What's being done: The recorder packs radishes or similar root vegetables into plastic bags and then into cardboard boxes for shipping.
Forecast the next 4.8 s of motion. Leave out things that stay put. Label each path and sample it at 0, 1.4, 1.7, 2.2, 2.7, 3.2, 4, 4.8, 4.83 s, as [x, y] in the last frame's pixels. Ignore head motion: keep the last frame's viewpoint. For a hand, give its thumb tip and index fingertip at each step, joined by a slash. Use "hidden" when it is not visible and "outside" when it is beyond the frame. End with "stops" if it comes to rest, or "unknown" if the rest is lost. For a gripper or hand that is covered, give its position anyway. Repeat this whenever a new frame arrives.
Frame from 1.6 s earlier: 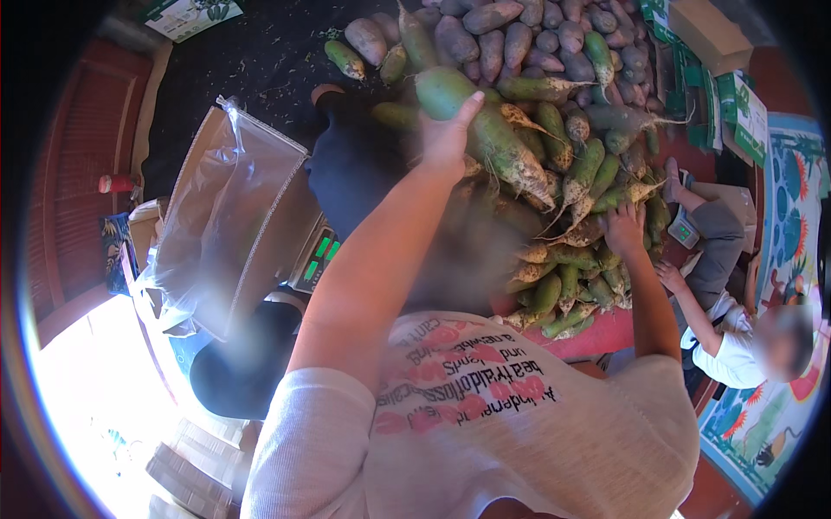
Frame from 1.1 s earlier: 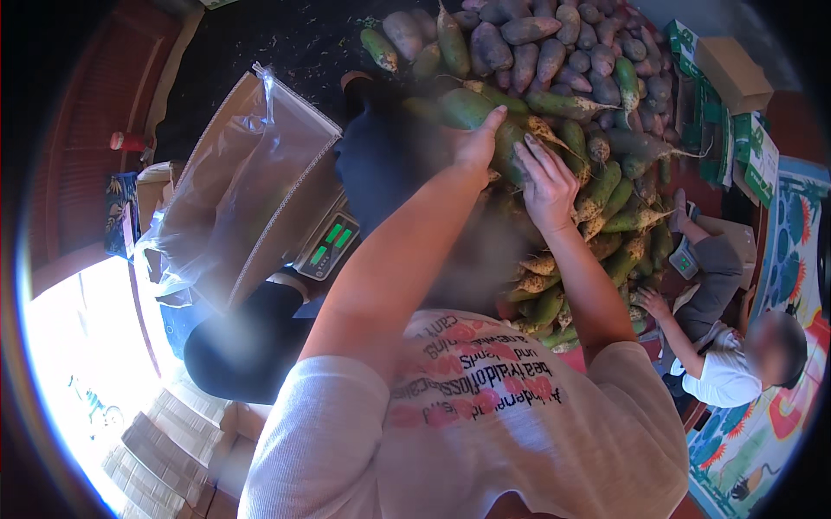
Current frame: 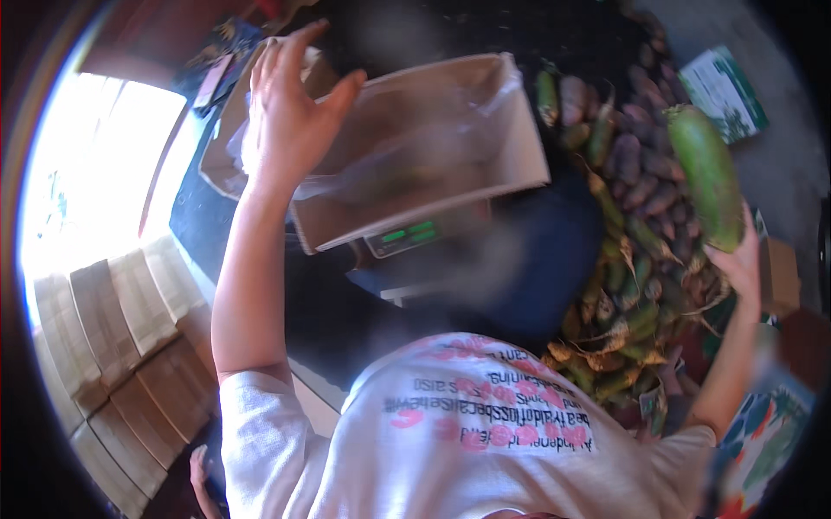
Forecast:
large green radish: [708, 178] [381, 143] stops
clear plastic bag: [403, 149] [382, 172] [382, 165] [387, 151] [395, 143] [401, 140] [391, 138] [418, 145] [418, 145]
left hand: [358, 80]/[321, 26] [331, 229]/[335, 233] [327, 210]/[326, 208] [297, 150]/[291, 157] [296, 95]/[291, 103] [306, 99]/[307, 112] [266, 114]/[292, 102] [246, 132]/[253, 125] [243, 131]/[245, 125]
right hand: [706, 241]/[723, 186] [428, 146]/[414, 111] [485, 159]/[471, 150] [473, 141]/[490, 132] [499, 128]/[499, 127] [512, 60]/[513, 68] [514, 39]/[516, 51] [689, 243]/[691, 234] [682, 265]/[686, 257]

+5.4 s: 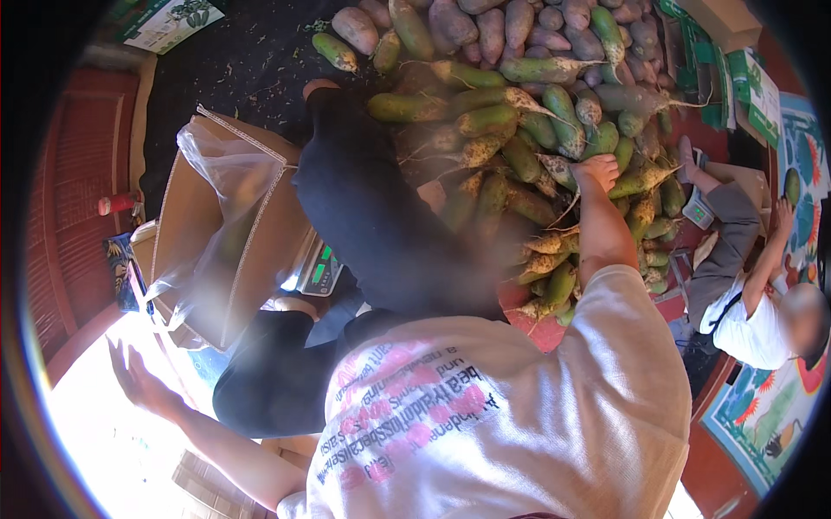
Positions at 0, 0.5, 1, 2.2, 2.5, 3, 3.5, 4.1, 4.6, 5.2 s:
stout green radish with long root: [600, 145] [620, 148] [566, 125] [108, 287] [198, 266] [246, 228] [249, 242] hidden hidden hidden
clear plastic bag: [221, 227] [221, 227] [221, 227] [215, 252] [223, 244] [218, 244] [217, 248] [208, 247] [219, 221] [219, 240]
left hand: [130, 347]/[113, 338] [160, 207]/[141, 179] [567, 53]/[538, 56] [236, 294]/[239, 296] [241, 298]/[246, 299] [237, 301]/[241, 303] [237, 303]/[241, 302] [229, 300]/[239, 285] [230, 293]/[240, 279] [219, 305]/[218, 288]
right hand: [574, 163]/[616, 156] [628, 163]/[614, 138] [552, 152]/[575, 74] [149, 307]/[116, 263] [225, 250]/[195, 246] [284, 208]/[265, 219] [284, 234]/[260, 233] [261, 265]/[262, 263] [216, 264]/[213, 257] [626, 188]/[636, 191]

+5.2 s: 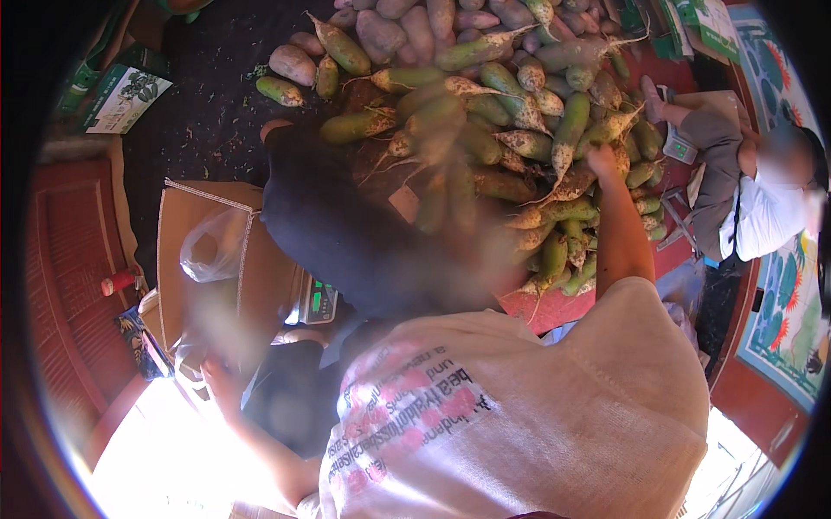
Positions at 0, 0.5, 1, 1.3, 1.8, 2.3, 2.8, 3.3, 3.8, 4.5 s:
long green radish: [569, 132] [563, 126] [547, 120] [525, 80] [504, 116] [535, 53] [128, 349] [206, 301] [216, 310] [216, 310]
clear plastic bag: [210, 279] [210, 279] [210, 279] [210, 279] [210, 279] [210, 279] [228, 302] [219, 316] [240, 281] [213, 318]
open cardboard box: [223, 272] [223, 272] [223, 272] [223, 272] [223, 272] [223, 272] [223, 272] [216, 289] stops
left hand: [226, 357]/[221, 341] [228, 375]/[221, 354] [188, 350]/[182, 328] [330, 140]/[318, 85] [428, 82]/[426, 104] [336, 118]/[281, 48] [243, 342]/[243, 347] [237, 366]/[240, 361] [240, 366]/[243, 362] [226, 379]/[232, 373]
right hand: [585, 142]/[598, 142] [546, 141]/[572, 145] [545, 150]/[549, 137] [517, 133]/[527, 94] [539, 147]/[545, 94] [571, 99]/[587, 56] [104, 282]/[89, 308] [227, 291]/[225, 271] [256, 265]/[235, 251] [169, 257]/[162, 254]

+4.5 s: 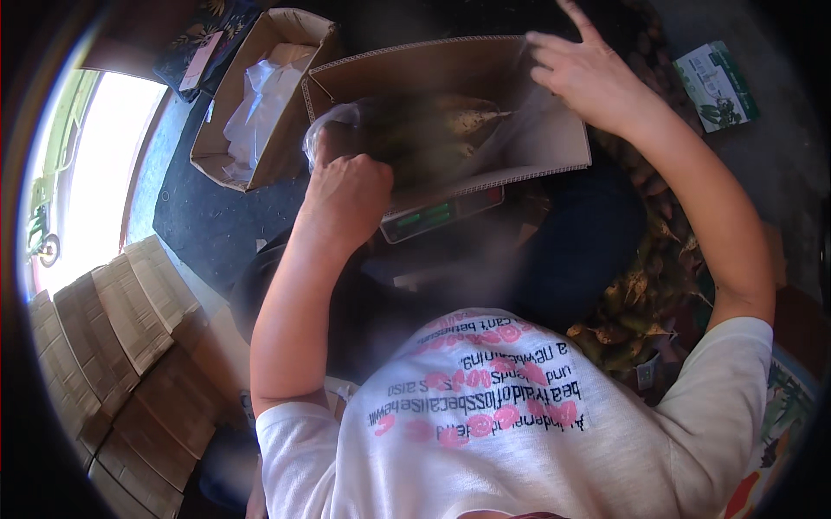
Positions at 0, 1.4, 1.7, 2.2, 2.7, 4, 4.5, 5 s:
tapered green radish: [648, 254] [648, 254] [648, 254] [648, 254] [637, 275] [784, 299] [718, 19] [420, 76]
clear plastic bag: [428, 136] [553, 160] [553, 160] [553, 160] [553, 160] [553, 160] [439, 125] [440, 138]
left hand: [365, 193]/[374, 195] [428, 120]/[441, 88] [463, 116]/[460, 74] [413, 125]/[397, 72] [668, 194]/[678, 169] [702, 259]/[726, 234] [464, 177]/[465, 162] [462, 213]/[470, 201]
right hand: [559, 90]/[545, 71] [564, 313]/[569, 309] [573, 305]/[577, 305] [621, 261]/[639, 268] [618, 291]/[628, 290] [777, 320]/[779, 286] [761, 51]/outside [440, 114]/[419, 58]

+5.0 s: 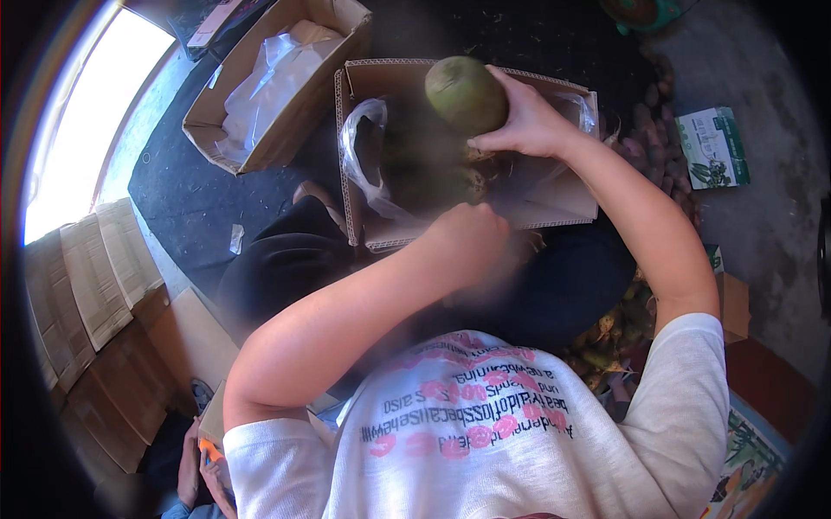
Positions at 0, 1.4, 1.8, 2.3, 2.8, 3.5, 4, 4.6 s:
tapered green radish: [466, 97] [460, 157] stops
short green radish: hidden hidden hidden [602, 296] [602, 296] [602, 296] [640, 295] [645, 298]
clear plastic bag: [461, 162] [472, 148] stops
left hand: [475, 246]/[484, 235] [477, 112]/[476, 72] [445, 98]/[451, 63] [474, 102]/[448, 84] [482, 119]/[466, 64] [523, 137]/[505, 81] [674, 255]/[681, 239] [688, 272]/[683, 263]

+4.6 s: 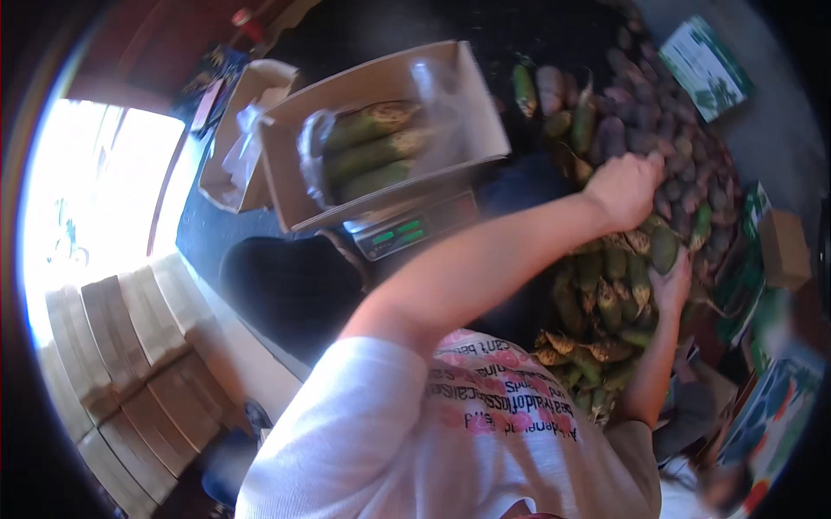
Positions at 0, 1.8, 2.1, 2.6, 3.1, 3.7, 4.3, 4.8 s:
short green radish: [663, 249] [456, 140] [443, 127] [455, 150] [472, 156] hidden hidden hidden
clear plastic bag: [379, 143] [357, 147] [362, 149] [365, 150] [370, 145] [374, 138] [387, 138] [387, 138]
open cardboard box: [383, 136] [381, 146] [385, 144] [388, 142] [395, 149] [379, 151] stops
left hand: [653, 180]/[644, 173] [419, 198]/[416, 191] [420, 197]/[416, 190] [422, 203]/[419, 189] [423, 207]/[419, 196] [366, 182]/[345, 195] [294, 136]/[294, 113] [286, 177]/[274, 146]
right hand: [658, 272]/[680, 245] [442, 144]/[444, 116] [431, 138]/[431, 113] [432, 162]/[455, 143] [447, 157]/[465, 149] [428, 132]/[429, 128] [613, 265]/[617, 268] [529, 351]/[532, 349]

